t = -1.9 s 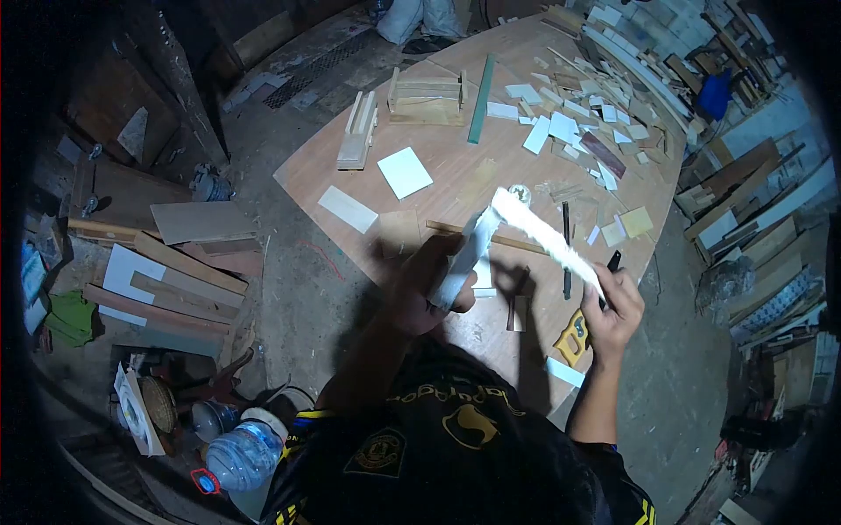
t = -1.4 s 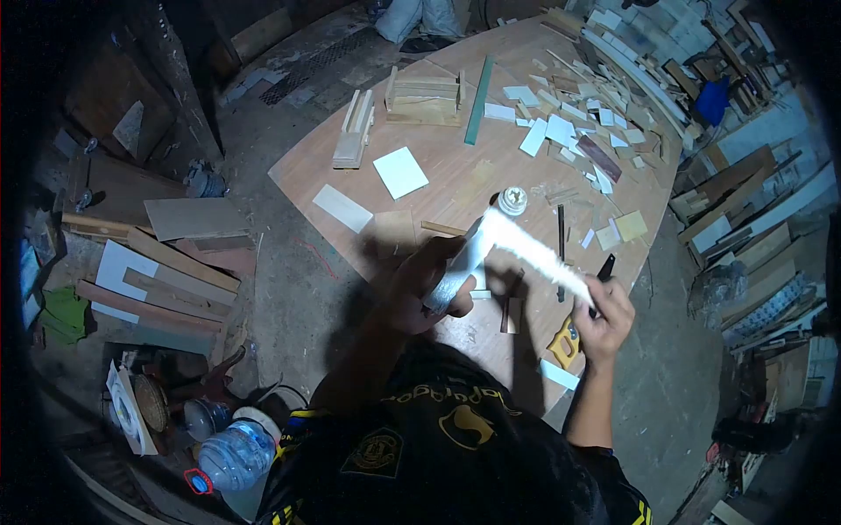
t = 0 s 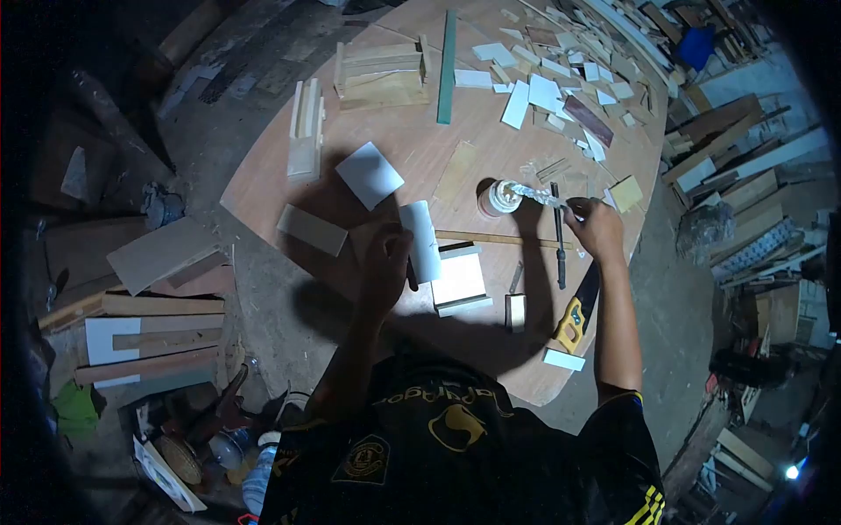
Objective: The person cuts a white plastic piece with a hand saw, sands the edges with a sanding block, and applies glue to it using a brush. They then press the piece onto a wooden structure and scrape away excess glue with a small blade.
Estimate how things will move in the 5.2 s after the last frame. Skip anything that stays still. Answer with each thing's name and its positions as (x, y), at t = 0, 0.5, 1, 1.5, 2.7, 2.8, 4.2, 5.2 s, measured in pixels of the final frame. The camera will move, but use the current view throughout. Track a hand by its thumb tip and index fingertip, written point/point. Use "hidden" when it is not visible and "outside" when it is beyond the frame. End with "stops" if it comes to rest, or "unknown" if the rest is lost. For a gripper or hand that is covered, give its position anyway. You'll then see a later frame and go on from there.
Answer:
white rectangular panel piece: (420, 241) (406, 214) (400, 217) (396, 218) (471, 243) (470, 242) (447, 199) (423, 205)
glue-coated applicator stick: (541, 197) (533, 193) (517, 185) (527, 187) stops
small metal blade: (516, 276) (516, 276) (516, 276) hidden (500, 228) (498, 224) (509, 226) (508, 197)
left hand: (408, 232)/(406, 229) (392, 202)/(390, 201) (391, 201)/(391, 202) (385, 204)/(387, 203) (465, 225)/(466, 226) (464, 222)/(466, 222) (442, 181)/(441, 184) (416, 188)/(415, 192)
right hand: (567, 212)/(573, 204) (550, 199)/(557, 195) (519, 185)/(523, 180) (524, 258)/(537, 264) (517, 243)/(519, 234) (514, 239)/(514, 232) (524, 236)/(522, 233) (508, 209)/(514, 212)

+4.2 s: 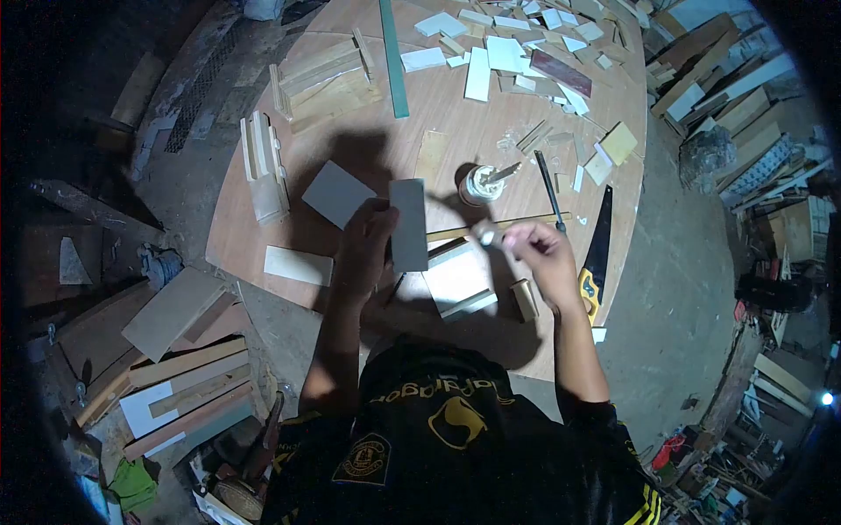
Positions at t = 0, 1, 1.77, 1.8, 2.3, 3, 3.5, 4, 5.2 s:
white rectangular panel piece: (409, 226) (389, 232) (396, 231) (395, 231) (400, 247) (367, 279) (367, 271) (379, 270) (423, 299)
small metal blade: (488, 235) (487, 189) (471, 216) (470, 217) (498, 244) (477, 191) (473, 194) (465, 188) (540, 248)
left hand: (397, 209)/(399, 209) (375, 217)/(379, 218) (380, 214)/(386, 215) (379, 215)/(384, 215) (384, 233)/(391, 235) (350, 268)/(357, 263) (350, 258)/(357, 256) (363, 255)/(370, 256) (416, 294)/(407, 295)
right hand: (507, 241)/(505, 237) (490, 201)/(497, 202) (478, 225)/(483, 228) (477, 228)/(481, 231) (508, 243)/(505, 252) (478, 206)/(485, 204) (474, 212)/(481, 211) (470, 203)/(473, 208) (555, 298)/(552, 295)

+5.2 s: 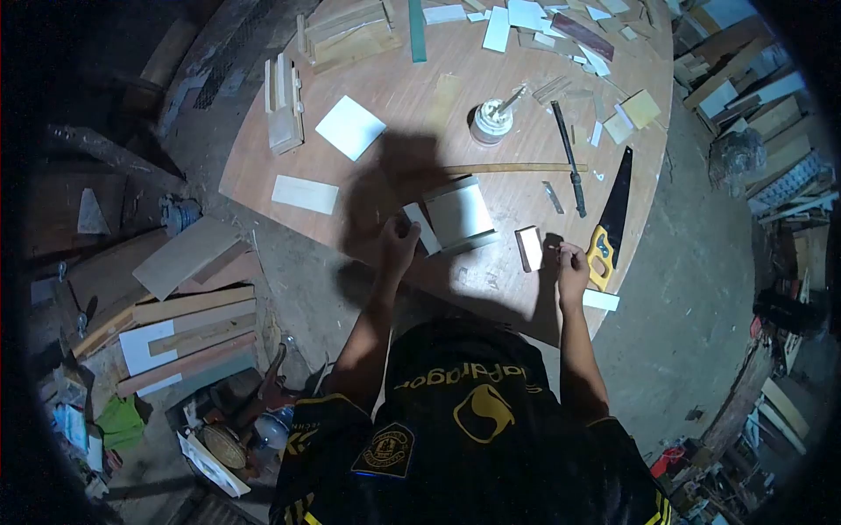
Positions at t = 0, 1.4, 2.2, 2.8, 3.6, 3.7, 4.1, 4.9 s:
left hand: (415, 222)/(407, 223) (430, 222)/(415, 220) (434, 224)/(420, 220) (437, 223)/(420, 216) (421, 224)/(421, 219) (421, 227)/(419, 222) (426, 230)/(425, 224) (428, 231)/(428, 226)
right hand: (564, 248)/(562, 245) (519, 222)/(515, 221) (514, 221)/(510, 218) (492, 224)/(489, 221) (431, 228)/(444, 217) (432, 228)/(444, 219) (435, 229)/(442, 220) (437, 232)/(440, 224)

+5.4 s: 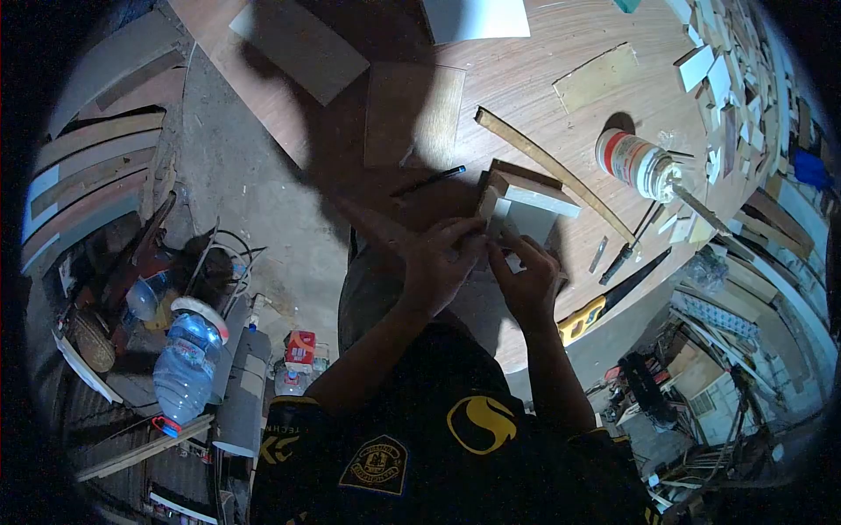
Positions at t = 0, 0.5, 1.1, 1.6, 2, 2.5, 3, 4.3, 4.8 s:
left hand: (481, 241)/(479, 226) (484, 241)/(481, 225) (485, 240)/(481, 224) (457, 229)/(458, 219) (449, 254)/(448, 235) (458, 259)/(458, 236) (462, 259)/(465, 234) (479, 228)/(479, 206) (478, 227)/(475, 208)

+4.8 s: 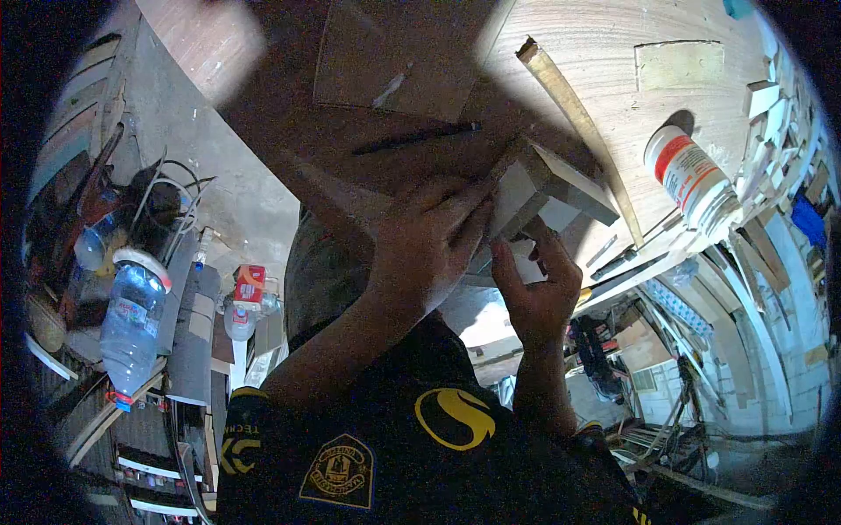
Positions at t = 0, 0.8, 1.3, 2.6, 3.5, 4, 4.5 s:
white rectangular panel piece: (515, 202) (497, 219) (499, 218) (501, 215) (498, 216) (498, 215) (493, 189)
left hand: (485, 217)/(485, 188) (448, 239)/(443, 203) (448, 233)/(440, 200) (462, 227)/(448, 199) (456, 224)/(447, 196) (445, 210)/(440, 192) (383, 230)/(375, 199)
right hand: (493, 250)/(521, 216) (525, 237)/(536, 210) (507, 248)/(519, 224) (497, 242)/(518, 222) (496, 241)/(514, 223) (499, 240)/(518, 219) (597, 316)/(592, 271)

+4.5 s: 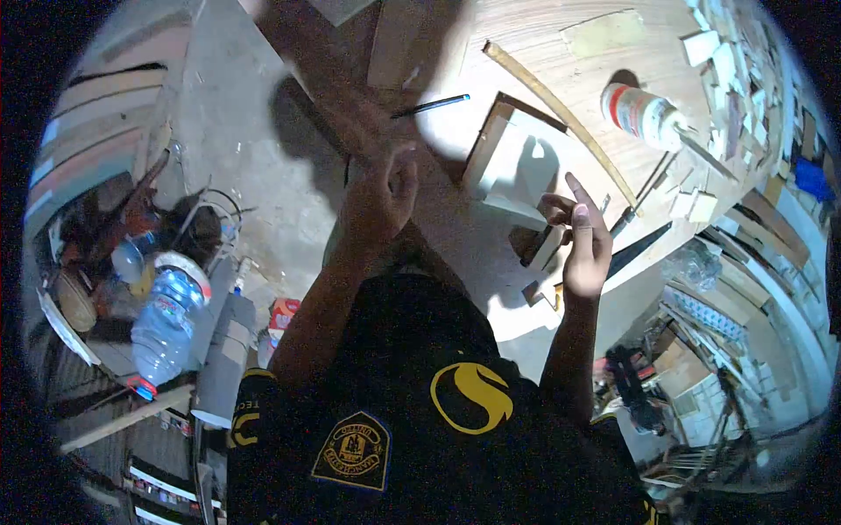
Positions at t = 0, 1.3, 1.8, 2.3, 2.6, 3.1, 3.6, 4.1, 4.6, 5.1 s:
left hand: (411, 165)/(405, 145) (375, 191)/(368, 184) (451, 175)/(425, 163) (460, 176)/(431, 155) (459, 179)/(431, 157) (459, 179)/(433, 156) (460, 182)/(435, 157) (446, 169)/(427, 149) (324, 98)/(308, 80) (343, 71)/(343, 82)
right hand: (579, 206)/(569, 182) (438, 296)/(444, 272) (441, 305)/(445, 288) (441, 312)/(446, 295) (445, 306)/(451, 289) (449, 304)/(456, 285) (454, 305)/(460, 286) (455, 307)/(461, 288) (457, 290)/(464, 269) (418, 259)/(437, 226)

